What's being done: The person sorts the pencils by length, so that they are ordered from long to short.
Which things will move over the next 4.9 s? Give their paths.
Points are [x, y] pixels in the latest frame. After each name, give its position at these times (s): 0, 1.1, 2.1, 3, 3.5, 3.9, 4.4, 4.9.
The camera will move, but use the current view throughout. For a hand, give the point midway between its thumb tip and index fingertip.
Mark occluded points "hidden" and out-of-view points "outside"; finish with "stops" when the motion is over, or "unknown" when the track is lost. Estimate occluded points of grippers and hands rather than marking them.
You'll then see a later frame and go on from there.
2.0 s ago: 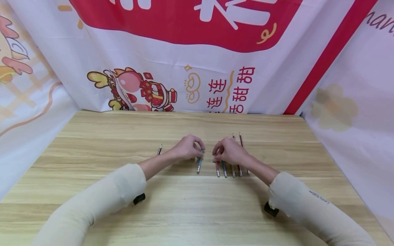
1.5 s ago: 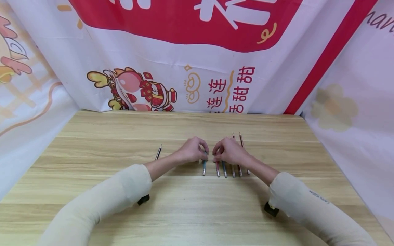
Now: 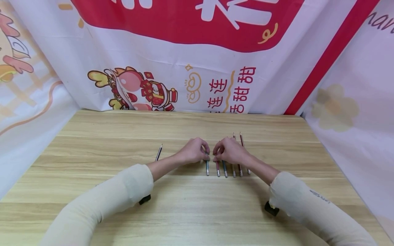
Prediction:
left hand: [206, 157] [197, 152] [168, 143] [159, 149] stops
right hand: [210, 157] [207, 154] [202, 158] stops

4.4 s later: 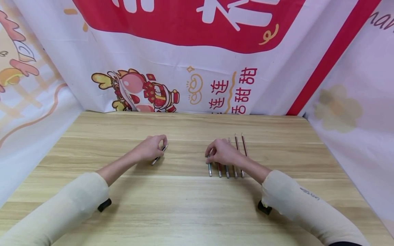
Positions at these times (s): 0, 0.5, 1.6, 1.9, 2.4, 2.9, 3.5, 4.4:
short black pencil: [159, 154] [160, 154] [174, 156] [180, 157] [185, 159] [190, 160] [194, 162] [199, 164]
left hand: [162, 150] [162, 150] [176, 152] [181, 153] [186, 153] [191, 155] [195, 157] [199, 159]

